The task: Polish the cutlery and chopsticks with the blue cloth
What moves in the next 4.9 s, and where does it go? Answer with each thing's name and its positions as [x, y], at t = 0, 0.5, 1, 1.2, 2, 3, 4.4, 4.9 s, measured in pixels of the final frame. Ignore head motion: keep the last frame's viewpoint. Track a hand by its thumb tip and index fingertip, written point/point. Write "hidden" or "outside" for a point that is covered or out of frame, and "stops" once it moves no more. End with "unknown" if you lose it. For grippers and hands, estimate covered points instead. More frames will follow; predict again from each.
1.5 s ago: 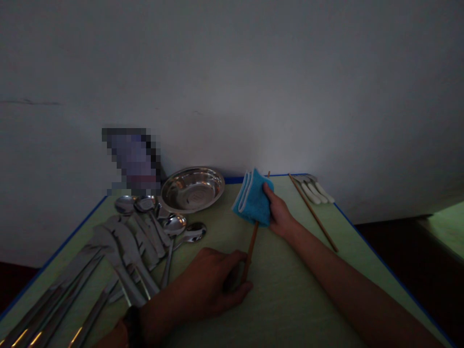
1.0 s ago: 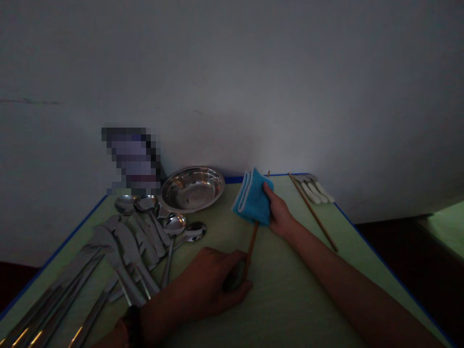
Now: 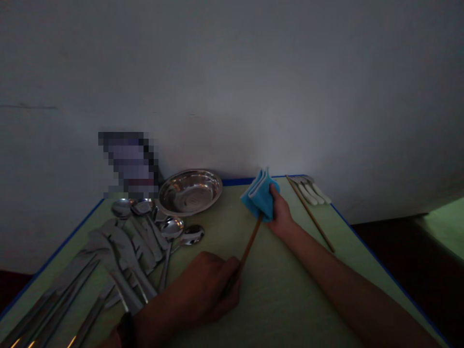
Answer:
blue cloth: [260, 196] [260, 195] [235, 215] [225, 192] hidden [203, 174] [246, 225] [277, 223]
wooden chopstick: [254, 232] [254, 232] [240, 246] [227, 228] [214, 191] [209, 164] [204, 182] [233, 189]
left hand: [238, 282]/[236, 286] [239, 271]/[236, 277] [239, 267]/[236, 273] [227, 250]/[230, 260] [166, 230]/[181, 233] [188, 212]/[198, 215] [110, 167]/[118, 174] [133, 183]/[139, 186]
right hand: [270, 185]/[261, 185] [272, 185]/[263, 187] [243, 198]/[235, 204] [232, 174]/[226, 183] unknown

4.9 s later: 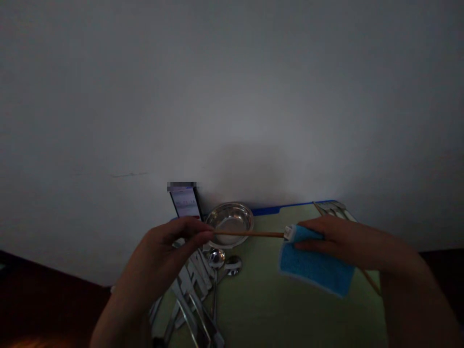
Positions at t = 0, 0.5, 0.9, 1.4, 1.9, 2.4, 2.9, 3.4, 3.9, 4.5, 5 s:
blue cloth: [316, 261] [317, 264] [291, 268] [290, 266] [281, 265] [318, 256] [324, 249] [262, 298] stops
wooden chopstick: [278, 235] [262, 235] [288, 249] [289, 246] [291, 244] [264, 226] [235, 218] [258, 232] [317, 247] [333, 234] [333, 227]
left hand: [214, 235]/[213, 234] [193, 230]/[193, 234] [254, 245]/[251, 247] [248, 246]/[245, 243] [257, 245]/[260, 242] [189, 219]/[191, 218] [159, 211]/[160, 212] [197, 210]/[198, 210] [269, 217]/[266, 216] [305, 256]/[299, 240] [307, 266]/[300, 244]
right hand: [294, 245]/[298, 249] [297, 244]/[304, 251] [279, 251]/[281, 253] [275, 250]/[278, 253] [269, 251]/[271, 252] [302, 238]/[307, 245] [302, 231]/[302, 231] [306, 238]/[285, 244] [328, 256]/[319, 262] [332, 234]/[330, 233] [337, 232]/[332, 223]

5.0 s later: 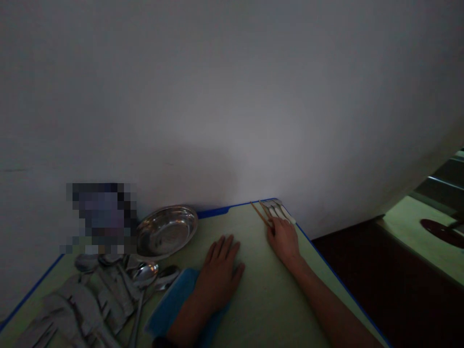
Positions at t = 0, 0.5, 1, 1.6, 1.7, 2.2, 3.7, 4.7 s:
blue cloth: [185, 307] [185, 307] [185, 307] [185, 307] [185, 307] [185, 307] [168, 343] [195, 320]
wooden chopstick: [268, 224] [270, 225] [276, 232] [276, 231] [277, 230] [279, 229] [251, 256] [251, 256]
round steel spoon: [140, 303] [140, 303] [140, 303] [140, 303] [140, 303] [140, 303] [140, 303] [134, 323]
right hand: [272, 228]/[269, 221] [275, 228]/[276, 225] [278, 231]/[284, 235] [280, 236]/[286, 238] [281, 236]/[286, 237] [282, 238]/[286, 237] [191, 320]/[185, 280] [218, 285]/[192, 278]

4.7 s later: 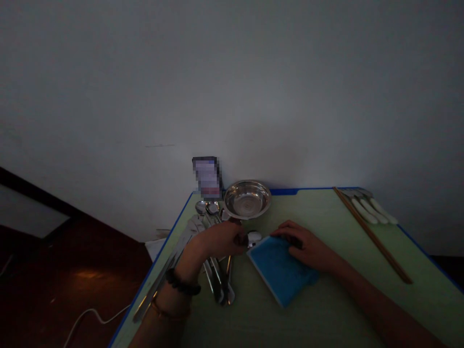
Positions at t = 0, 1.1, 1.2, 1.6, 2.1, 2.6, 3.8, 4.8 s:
blue cloth: [281, 269] [279, 271] [277, 267] [312, 244] [314, 247] [320, 228] [283, 186] [292, 214]
round steel spoon: [236, 251] [236, 254] [236, 253] [231, 251] [237, 254] [242, 250] hidden [290, 238]
left hand: [240, 249]/[244, 248] [254, 240]/[253, 243] [255, 239]/[254, 243] [249, 236]/[246, 241] [257, 242]/[257, 247] [258, 238]/[254, 246] [286, 194]/[290, 206] [296, 246]/[297, 251]
right hand: [295, 251]/[272, 237] [310, 300]/[275, 246] [307, 276]/[275, 249] [319, 235]/[313, 241] [319, 236]/[315, 244] [324, 212]/[334, 233] [287, 182]/[289, 169] [302, 220]/[301, 215]

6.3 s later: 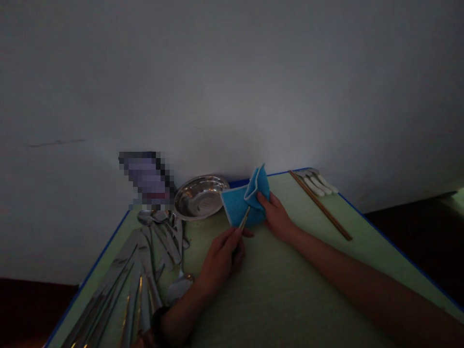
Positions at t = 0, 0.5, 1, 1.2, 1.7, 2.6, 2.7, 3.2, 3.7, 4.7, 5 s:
blue cloth: [246, 200] [247, 201] [245, 204] [245, 203] [243, 205] [246, 205] [246, 204] [246, 207] [240, 210] [243, 211] [256, 203]
round steel spoon: [245, 218] [244, 224] [243, 224] [243, 223] [243, 225] [243, 227] [245, 226] [243, 226] [237, 224] [247, 218] [255, 225]
left hand: [244, 228]/[250, 236] [246, 232]/[252, 237] [247, 232]/[250, 238] [244, 229]/[249, 237] [245, 231]/[249, 239] [245, 229]/[250, 239] [246, 231]/[251, 240] [244, 229]/[249, 238] [241, 226]/[244, 237] [251, 235]/[252, 253] [254, 239]/[254, 259]
right hand: [259, 193]/[253, 189] [255, 205]/[252, 195] [251, 205]/[247, 201] [255, 194]/[248, 199] [251, 204]/[248, 199] [253, 206]/[250, 196] [253, 201]/[248, 198] [253, 210]/[249, 199] [247, 209]/[242, 209] [252, 211]/[249, 203] [261, 190]/[257, 195]

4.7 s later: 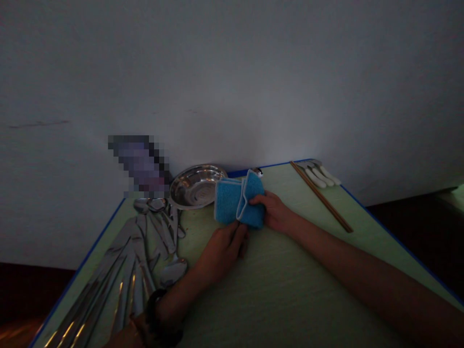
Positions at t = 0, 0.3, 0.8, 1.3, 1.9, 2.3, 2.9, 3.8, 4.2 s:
blue cloth: [240, 201] [253, 194] [238, 202] [240, 200] [242, 197] [236, 206] [243, 196] [245, 196] [247, 195]
round steel spoon: [244, 208] [252, 215] [243, 207] [243, 204] [246, 210] [241, 207] [249, 219] stops
left hand: [247, 226]/[248, 243] [251, 229]/[250, 249] [247, 224]/[247, 244] [242, 221]/[243, 240] [246, 223]/[247, 242] [242, 222]/[244, 243] [249, 233]/[247, 256] [249, 228]/[247, 254] [249, 232]/[242, 260]
right hand: [249, 201]/[246, 193] [260, 180]/[255, 185] [246, 194]/[243, 193] [254, 182]/[242, 187] [248, 188]/[248, 185] [245, 196]/[239, 194] [250, 186]/[247, 184] [251, 185]/[248, 184] [256, 181]/[253, 181]

